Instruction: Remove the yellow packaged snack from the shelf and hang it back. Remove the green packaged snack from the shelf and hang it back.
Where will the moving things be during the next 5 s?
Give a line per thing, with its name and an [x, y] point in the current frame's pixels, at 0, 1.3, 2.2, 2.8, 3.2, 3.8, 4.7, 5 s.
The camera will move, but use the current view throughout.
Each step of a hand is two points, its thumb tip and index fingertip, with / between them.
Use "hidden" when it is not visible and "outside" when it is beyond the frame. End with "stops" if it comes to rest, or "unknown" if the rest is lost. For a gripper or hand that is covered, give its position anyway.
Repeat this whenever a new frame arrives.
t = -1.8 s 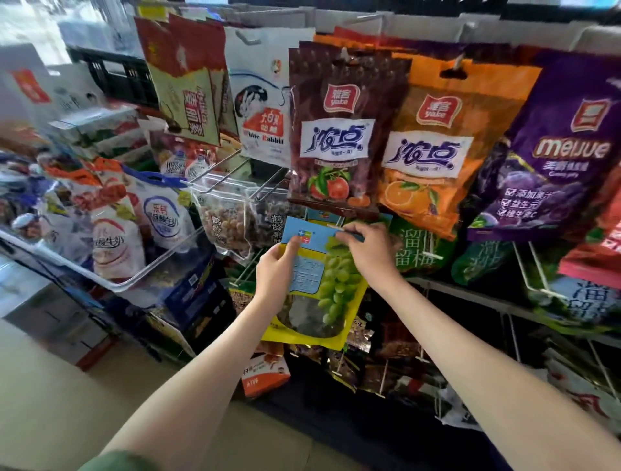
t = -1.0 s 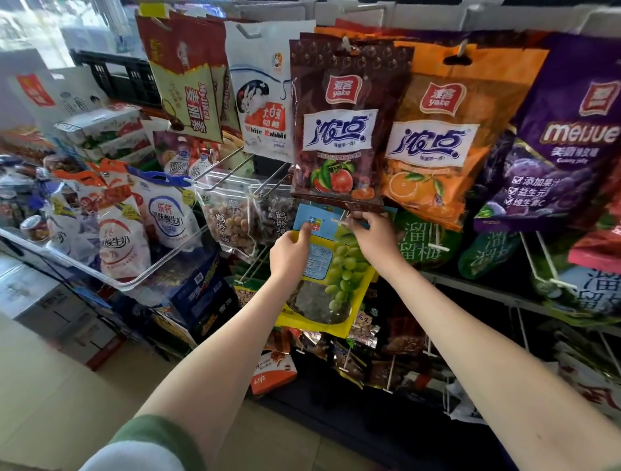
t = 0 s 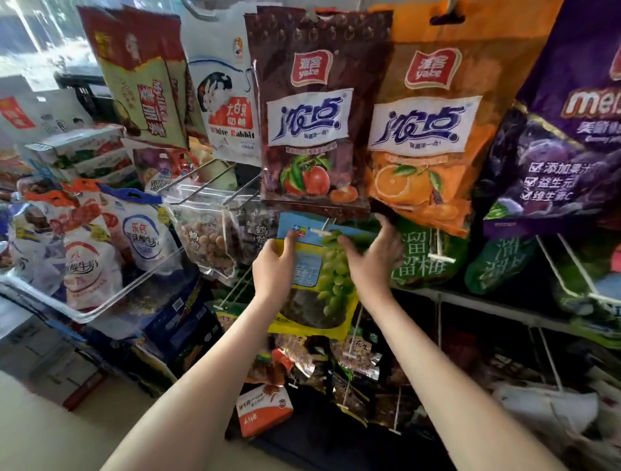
yellow raisin packet with green grapes: [315, 277] [333, 258] stops
blue plum pouch: [597, 291] [597, 291] [597, 291] [597, 291] outside outside outside outside
left hand: [292, 230]/[291, 250] [461, 345]/[460, 292] [455, 286]/[457, 249] [482, 306]/[482, 267] [598, 343]/[593, 297] outside/[599, 287] outside outside
right hand: [341, 234]/[374, 218] [482, 319]/[497, 289] [460, 277]/[467, 240] [501, 301]/[510, 268] outside outside outside outside

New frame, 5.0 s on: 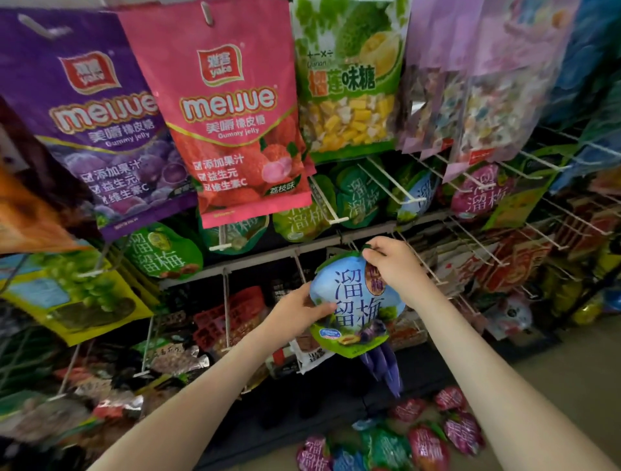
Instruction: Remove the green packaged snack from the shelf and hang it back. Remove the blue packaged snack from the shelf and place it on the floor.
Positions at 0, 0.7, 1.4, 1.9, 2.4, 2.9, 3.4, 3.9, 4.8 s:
blue plum pouch: [354, 303] [395, 401] [373, 465] [395, 465] [395, 465] hidden hidden hidden hidden
teal green plum pouch: [359, 196] [359, 196] [359, 196] [359, 196] [359, 196] [359, 196] [359, 196] [360, 199] [376, 203]
left hand: [339, 300]/[333, 288] [370, 403]/[368, 389] [354, 470]/[358, 452] [411, 430]/[412, 412] [450, 310]/[440, 279] [352, 254]/[338, 226] [360, 241]/[359, 210] [372, 245]/[359, 210] [380, 233]/[370, 217]
right hand: [362, 248]/[361, 258] [419, 387]/[416, 383] [382, 457]/[387, 446] [416, 429]/[417, 410] [452, 299]/[452, 274] [387, 234]/[394, 202] [368, 229]/[390, 203] [372, 237]/[372, 213] [383, 194]/[379, 193]

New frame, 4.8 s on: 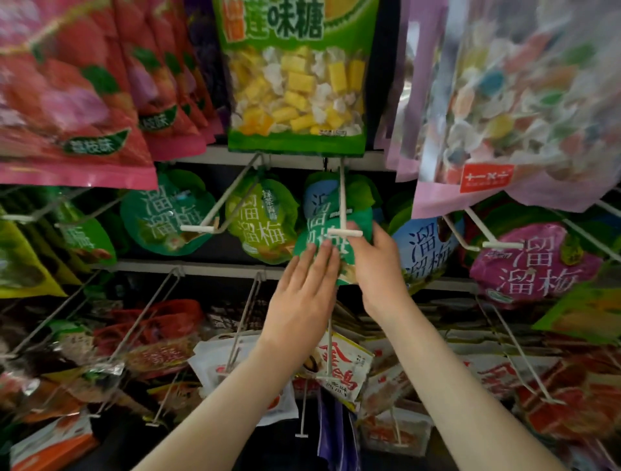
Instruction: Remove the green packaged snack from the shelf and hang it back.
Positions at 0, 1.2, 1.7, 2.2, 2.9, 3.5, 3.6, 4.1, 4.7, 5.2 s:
bright green plum pouch: [82, 231] [82, 231] [82, 231] [82, 231] [82, 231] [82, 231] [82, 231] [82, 231] [82, 231] [68, 215]
teal green plum pouch: [335, 233] [332, 288] [350, 330] [232, 366] outside [35, 289] [34, 288] [57, 281] [146, 229] [166, 220]
left hand: [329, 278]/[329, 253] [295, 262]/[283, 267] [300, 276]/[278, 287] [214, 303]/[207, 315] outside [6, 255]/outside outside [3, 249]/outside [151, 261]/[137, 212] [111, 248]/[118, 214]
right hand: [346, 222]/[338, 218] [381, 268]/[363, 253] [371, 265]/[375, 256] [258, 296]/[255, 307] [24, 256]/[8, 273] [48, 224]/[39, 229] [38, 221]/[23, 230] [68, 207]/[48, 220] [137, 176]/[149, 181] [125, 249]/[116, 211]

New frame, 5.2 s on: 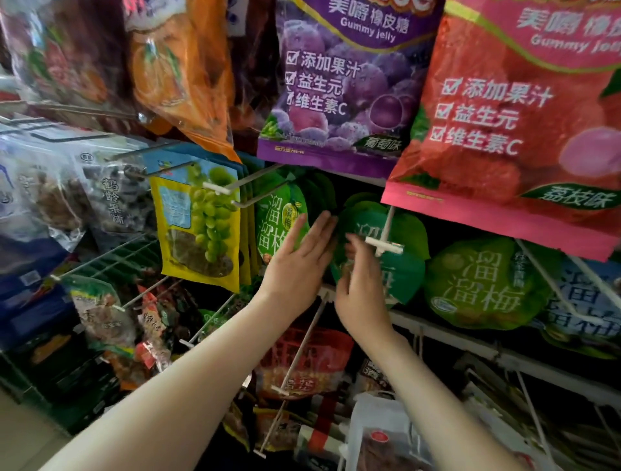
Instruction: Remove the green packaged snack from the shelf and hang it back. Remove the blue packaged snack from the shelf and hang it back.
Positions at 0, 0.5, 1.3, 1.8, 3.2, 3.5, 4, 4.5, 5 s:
bright green plum pouch: [281, 221] [276, 217] [272, 213] [280, 220] hidden hidden [290, 243] stops
left hand: [322, 268]/[334, 234] [262, 271]/[292, 232] [261, 272]/[283, 234] [286, 306]/[313, 264] outside outside outside outside outside
right hand: [341, 275]/[346, 233] [317, 233]/[315, 230] [317, 265]/[331, 220] [322, 272]/[336, 229] outside outside outside outside outside

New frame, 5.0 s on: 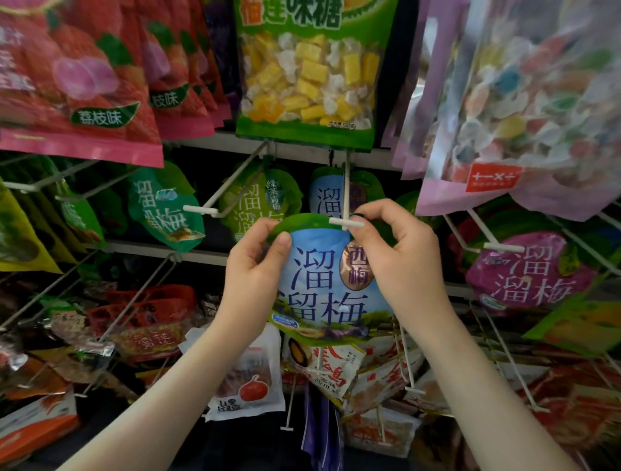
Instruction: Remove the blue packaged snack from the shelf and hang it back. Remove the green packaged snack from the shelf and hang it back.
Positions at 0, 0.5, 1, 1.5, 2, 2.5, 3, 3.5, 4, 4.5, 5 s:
blue plum pouch: [325, 277] [335, 218] [352, 215] [336, 212] [344, 219] stops
lime green plum pouch: [412, 206] [412, 206] [420, 228] [427, 245] [505, 348] [367, 426] [197, 313] [201, 289] [252, 212] [261, 221] [261, 221]
pink plum pouch: [532, 270] [532, 270] [532, 270] [532, 270] [532, 270] [532, 270] [532, 270] [532, 270] [532, 270] [532, 270] [508, 266]
left hand: [290, 231]/[292, 246] [335, 252]/[330, 200] [354, 259]/[360, 206] [341, 267]/[356, 225] [459, 337]/[454, 290] [336, 385]/[342, 347] [165, 269]/[181, 254] [170, 233]/[179, 232] [256, 235]/[243, 183] [373, 319]/[380, 264] [539, 249]/[503, 232]
right hand: [349, 215]/[347, 221] [352, 194]/[362, 184] [403, 236]/[460, 223] [454, 238]/[451, 239] [545, 305]/[545, 305] [383, 332]/[381, 336] [207, 223]/[209, 231] [221, 201]/[211, 208] [264, 178]/[259, 174] [425, 286]/[421, 260] [567, 252]/[613, 213]

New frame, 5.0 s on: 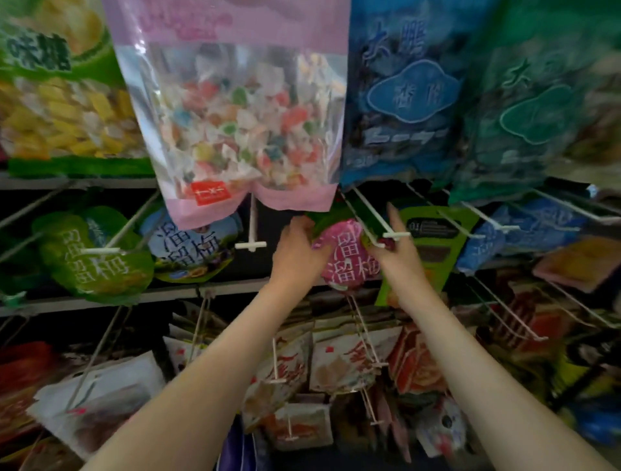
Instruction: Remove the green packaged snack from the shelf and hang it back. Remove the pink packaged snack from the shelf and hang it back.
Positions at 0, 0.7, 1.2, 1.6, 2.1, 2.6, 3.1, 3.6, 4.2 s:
pink plum pouch: [346, 251] [349, 328] [264, 303] [252, 300] [252, 251] [266, 224] [255, 235] stops
lime green plum pouch: hidden [334, 234] [334, 234] [334, 234] [334, 234] [334, 234] [339, 243] [401, 319] [141, 367]
left hand: [337, 235]/[315, 225] [332, 279]/[325, 293] [233, 260]/[222, 277] [221, 253]/[212, 268] [234, 226]/[224, 219] [271, 270]/[264, 227] [326, 255]/[302, 229] [363, 315]/[364, 302] [120, 345]/[139, 335]
right hand: [358, 233]/[386, 197] [371, 285]/[361, 281] [257, 249]/[254, 252] [241, 240]/[257, 254] [269, 262]/[261, 213] [354, 252]/[361, 234] [361, 228]/[363, 217] [419, 273]/[426, 276] [172, 308]/[163, 309]

